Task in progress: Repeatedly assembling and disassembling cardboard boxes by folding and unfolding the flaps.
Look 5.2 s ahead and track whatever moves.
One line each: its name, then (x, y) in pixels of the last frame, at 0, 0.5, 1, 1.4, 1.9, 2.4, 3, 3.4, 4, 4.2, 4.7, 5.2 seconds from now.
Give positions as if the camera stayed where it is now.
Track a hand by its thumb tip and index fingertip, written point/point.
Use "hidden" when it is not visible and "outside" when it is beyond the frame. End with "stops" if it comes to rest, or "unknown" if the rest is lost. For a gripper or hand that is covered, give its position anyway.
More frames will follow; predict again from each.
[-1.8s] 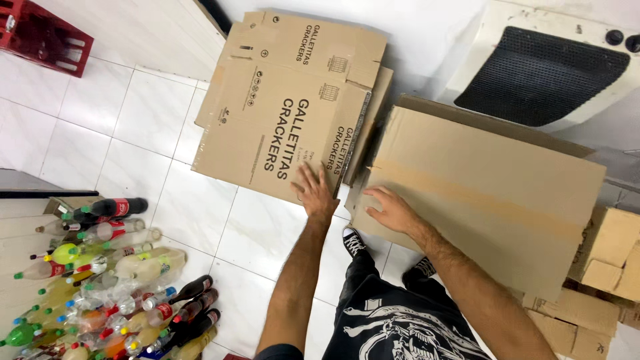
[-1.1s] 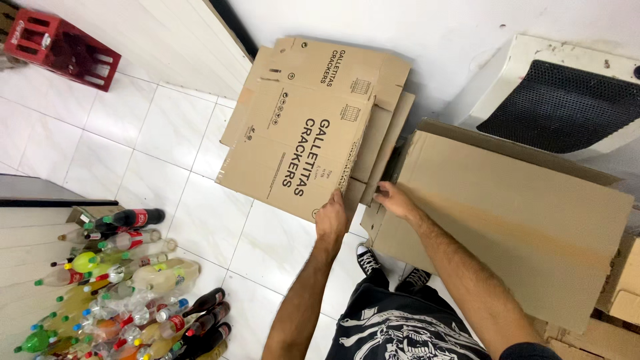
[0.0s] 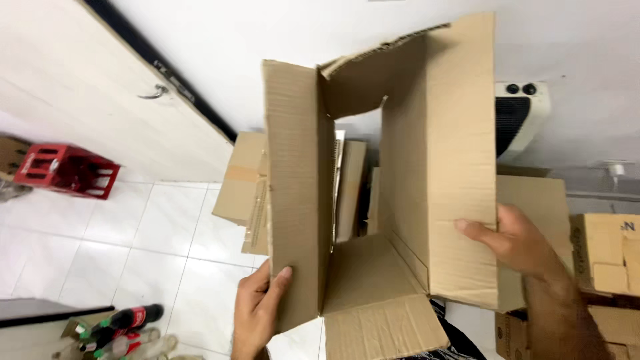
long brown Galletitas Crackers cardboard box: (380, 190) (512, 233) (537, 232) (536, 223) (535, 220) (541, 223) (543, 221) (529, 199) (506, 216) (502, 213) (509, 218) (520, 219)
left hand: (286, 270)/(296, 277) (429, 269)/(437, 257) (471, 277)/(461, 218) (514, 277)/(491, 220) (514, 272)/(495, 220) (546, 312)/(518, 241) outside/(546, 300) (504, 268)/(490, 264) (505, 231)/(490, 179) (500, 221)/(505, 182) (494, 210)/(507, 211) (527, 241)/(518, 212)
right hand: (460, 224)/(451, 209) (592, 262)/(577, 254) (617, 180)/(605, 155) (550, 103)/(534, 100) (549, 93)/(544, 78) (490, 82)/(550, 80) (493, 87)/(549, 79) (573, 72)/(543, 87) (505, 123)/(526, 114) (505, 134)/(517, 129) (521, 142)/(531, 140) (530, 155)/(533, 141)

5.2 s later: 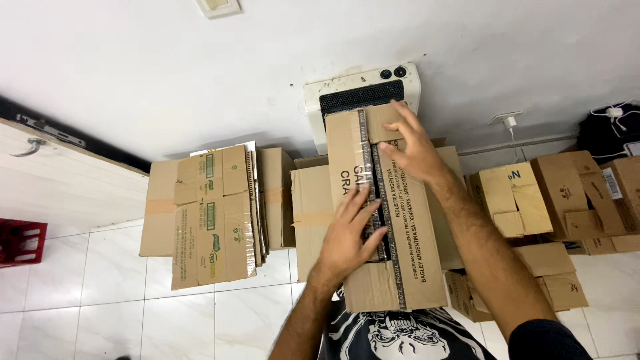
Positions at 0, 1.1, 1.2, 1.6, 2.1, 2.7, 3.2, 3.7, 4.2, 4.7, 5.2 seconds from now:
long brown Galletitas Crackers cardboard box: (383, 207) (374, 170) (372, 167) (382, 191) (395, 190) (384, 188) (383, 196) (377, 195) (385, 195) (383, 199) (388, 204)
left hand: (387, 228)/(380, 201) (327, 230)/(330, 202) (333, 230)/(335, 203) (355, 226)/(337, 196) (422, 286)/(402, 242) (402, 233)/(383, 195) (386, 219)/(373, 180) (363, 190)/(371, 187) (388, 198)/(382, 178) (361, 260)/(342, 231) (360, 277)/(357, 250)
right hand: (380, 146)/(384, 131) (452, 178)/(418, 178) (434, 186)/(411, 180) (434, 192)/(428, 179) (440, 206)/(444, 185) (402, 173)/(418, 142) (371, 109)/(371, 106) (387, 132)/(385, 133) (387, 145)/(384, 136) (416, 247)/(422, 229) (412, 284)/(418, 256)

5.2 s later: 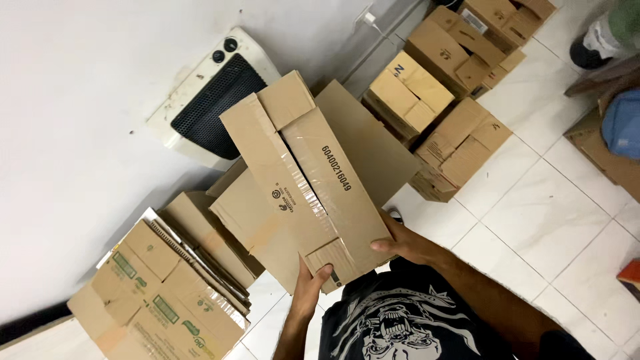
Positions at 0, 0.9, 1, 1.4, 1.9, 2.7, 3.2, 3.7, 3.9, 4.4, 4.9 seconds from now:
long brown Galletitas Crackers cardboard box: (308, 182) (506, 128) (522, 119) (615, 82) (611, 56) (530, 88) (519, 94) stops
left hand: (329, 266)/(314, 240) (572, 227)/(520, 188) (590, 206)/(519, 166) outside/(597, 88) (636, 57)/(595, 53) (512, 94)/(502, 87) (500, 108)/(491, 97) (541, 83)/(522, 81) (542, 87)/(519, 84) (454, 192)/(422, 185) (346, 300)/(322, 298)
right hand: (372, 243)/(364, 209) outside/(600, 176) (627, 207)/(609, 164) outside (627, 99)/(621, 99) (533, 103)/(540, 103) (517, 116)/(518, 116) (537, 90)/(530, 79) (532, 97)/(520, 80) (441, 185)/(423, 169) (341, 295)/(321, 286)

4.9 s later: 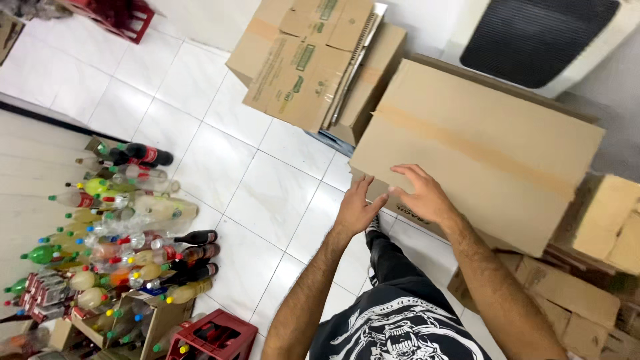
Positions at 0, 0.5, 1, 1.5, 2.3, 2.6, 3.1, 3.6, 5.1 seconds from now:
small brown cardboard box with green print: (310, 58) (310, 58) (312, 65) (301, 53) (320, 35) (360, 78) (506, 119) (513, 108) (490, 122)
left hand: (388, 196)/(373, 177) (331, 166)/(322, 162) (315, 147)/(309, 145) (287, 137)/(287, 132) (280, 75)/(287, 54) (327, 85)/(339, 66) (439, 120)/(447, 96) (465, 151)/(480, 118) (458, 122)/(450, 92)
right hand: (393, 188)/(392, 168) (337, 103)/(344, 96) (341, 97)/(344, 99) (336, 84)/(332, 90) (322, 19)/(324, 13) (437, 50)/(446, 41) (578, 108)/(576, 85) (569, 92)/(570, 67) (541, 112)/(543, 105)

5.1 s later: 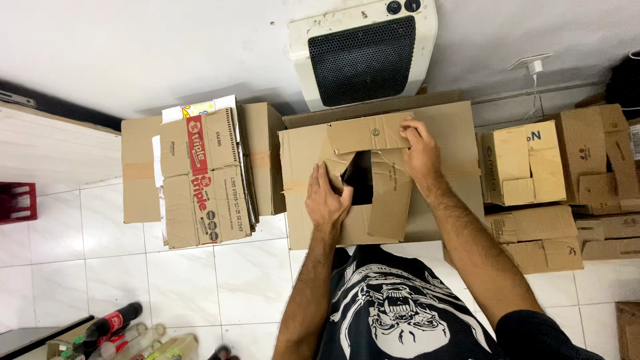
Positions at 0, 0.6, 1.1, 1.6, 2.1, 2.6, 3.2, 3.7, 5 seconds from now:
small brown cardboard box with green print: (368, 180) (362, 179) (369, 182) (355, 144) (375, 186) (375, 180) (369, 187) stops
left hand: (345, 185)/(322, 163) (306, 173)/(297, 164) (364, 192)/(343, 160) (298, 209)/(305, 175) (361, 215)/(349, 192) (378, 221)/(363, 211) (368, 198)/(338, 172) (328, 184)/(318, 178) (352, 226)/(334, 212)
right hand: (403, 137)/(400, 132) (404, 140)/(402, 134) (385, 164)/(396, 132) (457, 158)/(437, 128) (400, 194)/(415, 168) (412, 190)/(420, 178) (371, 140)/(367, 130) (389, 154)/(384, 150) (390, 212)/(406, 199)

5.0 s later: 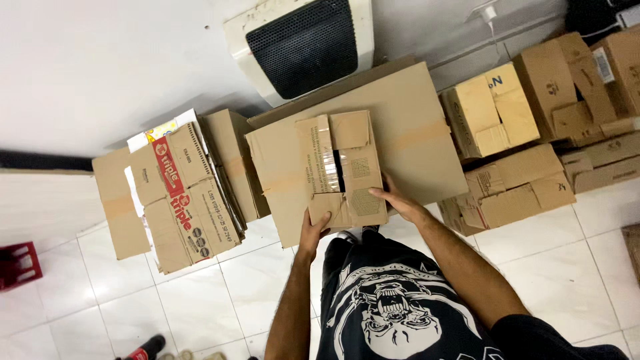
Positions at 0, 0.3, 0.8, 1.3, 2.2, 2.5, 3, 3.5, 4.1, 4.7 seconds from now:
small brown cardboard box with green print: (341, 170) (360, 182) (472, 217) (565, 210) (520, 177) (518, 176) (518, 176) (518, 176) (518, 176) hidden
left hand: (332, 210)/(313, 201) (337, 230)/(320, 212) (436, 270)/(393, 232) (553, 243)/(497, 219) (499, 205)/(472, 197) (487, 212)/(460, 206) (505, 217)/(480, 206) (455, 233)/(431, 215) (278, 262)/(261, 254) (240, 243)/(221, 240)
right hand: (363, 187)/(380, 172) (381, 214)/(398, 192) (482, 261)/(494, 246) (625, 233)/(602, 241) (549, 196)/(541, 204) (519, 219)/(516, 222) (521, 219)/(518, 211) (449, 225)/(443, 208) (279, 253)/(273, 239) (234, 198)/(240, 189)

